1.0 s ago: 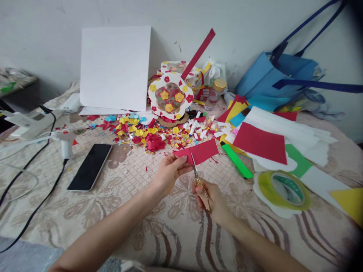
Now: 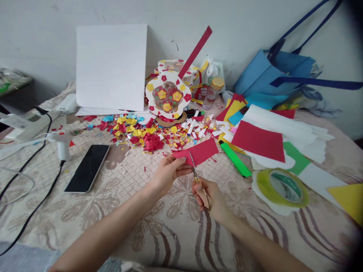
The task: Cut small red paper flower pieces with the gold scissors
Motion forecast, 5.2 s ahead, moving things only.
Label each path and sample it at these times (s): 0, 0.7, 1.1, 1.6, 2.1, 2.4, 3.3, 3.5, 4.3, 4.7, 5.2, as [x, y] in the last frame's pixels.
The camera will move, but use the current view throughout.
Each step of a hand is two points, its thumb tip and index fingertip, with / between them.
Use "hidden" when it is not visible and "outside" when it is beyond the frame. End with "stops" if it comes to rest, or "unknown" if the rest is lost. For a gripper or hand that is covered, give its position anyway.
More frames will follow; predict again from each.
gold scissors: [196, 178] [198, 177] [213, 156] stops
small red paper square: [181, 156] [183, 158] [185, 159] [197, 172] [194, 174] [196, 175] [199, 171] [199, 170] [198, 173] stops
red paper strip: [204, 150] [202, 163] stops
left hand: [188, 158]/[188, 160] [190, 160]/[191, 161] [191, 161]/[187, 163] [201, 171]/[196, 172] [192, 172]/[192, 169] [187, 175]/[195, 170] [198, 176]/[197, 168] [198, 173]/[195, 173] [200, 175]/[192, 168] stops
right hand: [194, 183]/[194, 194] [194, 180]/[196, 192] [213, 165]/[216, 164] [203, 174]/[206, 179] [203, 171]/[203, 175] [209, 172]/[202, 170] [209, 171]/[207, 170] [205, 173]/[206, 175] [202, 173]/[208, 180] [202, 173]/[207, 181] [207, 169]/[202, 177]

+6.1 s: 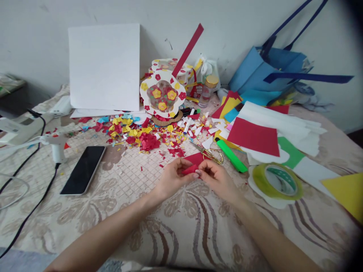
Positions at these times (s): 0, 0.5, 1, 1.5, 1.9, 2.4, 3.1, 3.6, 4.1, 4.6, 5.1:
gold scissors: [206, 152] [206, 152] [207, 155] [211, 151] [205, 164] [202, 171] [195, 180] stops
small red paper square: [190, 170] [193, 166] [189, 167] [190, 169] [189, 170] [179, 160] [174, 155] stops
left hand: [199, 177]/[192, 169] [190, 161]/[195, 172] [189, 166]/[183, 169] [190, 168]/[185, 171] [192, 170]/[186, 172] [188, 162]/[185, 161] [182, 158]/[180, 156] stops
right hand: [197, 171]/[199, 175] [201, 166]/[205, 170] [211, 158]/[212, 158] [209, 160]/[209, 159] [194, 174]/[197, 172] [202, 176]/[195, 177] [194, 186]/[194, 190] [194, 185]/[194, 189] [192, 187]/[193, 189] [191, 186]/[196, 192] [190, 186]/[198, 191]

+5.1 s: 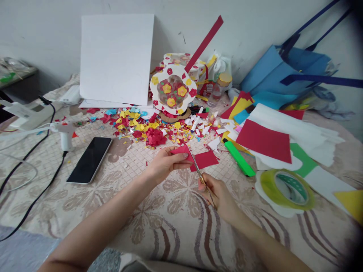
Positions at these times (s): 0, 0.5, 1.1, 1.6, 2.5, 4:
gold scissors: [202, 178] [202, 178] [215, 169] [219, 168] [219, 155] [225, 157]
small red paper square: [182, 152] [183, 153] [184, 160] [198, 174] [195, 165] [199, 172]
left hand: [189, 155]/[188, 153] [191, 158]/[193, 157] [196, 167]/[192, 164] [200, 164]/[201, 174] [198, 164]/[192, 162] [204, 174]/[199, 177]
right hand: [196, 185]/[204, 191] [197, 185]/[204, 193] [205, 173]/[206, 178] [205, 174]/[208, 176] [222, 160]/[225, 159] [205, 174]/[203, 171]

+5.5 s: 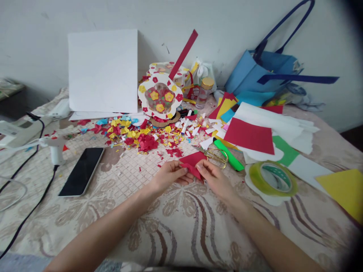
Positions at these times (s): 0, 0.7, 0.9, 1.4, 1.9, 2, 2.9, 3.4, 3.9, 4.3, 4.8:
left hand: [192, 169]/[190, 171] [191, 169]/[189, 173] [192, 171]/[190, 173] [193, 176]/[191, 176] [195, 177]/[193, 176] [194, 178]/[192, 176] [193, 169]/[188, 175] [192, 171]/[187, 176] [190, 168]/[189, 175] [191, 171]/[187, 172] [194, 174]/[188, 176]
right hand: [197, 166]/[197, 171] [200, 173]/[192, 171] [198, 173]/[192, 171] [193, 170]/[195, 171] [193, 169]/[197, 171] [192, 169]/[196, 168] [191, 174]/[196, 179] [194, 175]/[191, 173] [196, 171]/[193, 171] [196, 170]/[192, 169] [194, 170]/[195, 167]

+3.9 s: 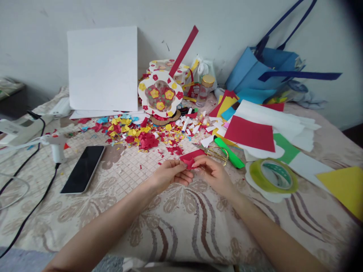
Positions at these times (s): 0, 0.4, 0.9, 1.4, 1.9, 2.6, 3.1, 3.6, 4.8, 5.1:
left hand: [190, 165]/[189, 172] [192, 169]/[187, 169] [195, 171]/[189, 174] [195, 169]/[191, 175] [194, 167]/[189, 171] [193, 169]/[186, 174] [194, 170]/[188, 174] [195, 169]/[190, 174] [196, 173]/[192, 175] [196, 169]/[193, 175]
right hand: [197, 169]/[193, 168] [197, 167]/[193, 166] [195, 167]/[196, 164] [195, 165]/[200, 172] [197, 164]/[197, 170] [194, 171]/[193, 173] [194, 167]/[194, 169] [194, 165]/[195, 167] stops

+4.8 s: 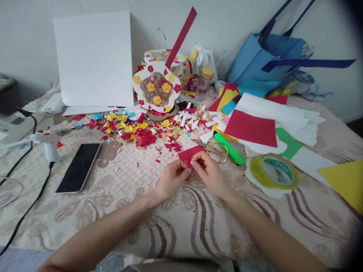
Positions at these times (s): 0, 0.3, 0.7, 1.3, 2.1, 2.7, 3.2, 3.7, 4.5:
right hand: [193, 162]/[194, 164] [194, 161]/[195, 163] [194, 161]/[194, 163] [193, 162]/[194, 164] [195, 160]/[192, 156] [196, 161]/[195, 156] [196, 165]/[192, 158] [198, 162]/[193, 161] [192, 165]/[192, 167]

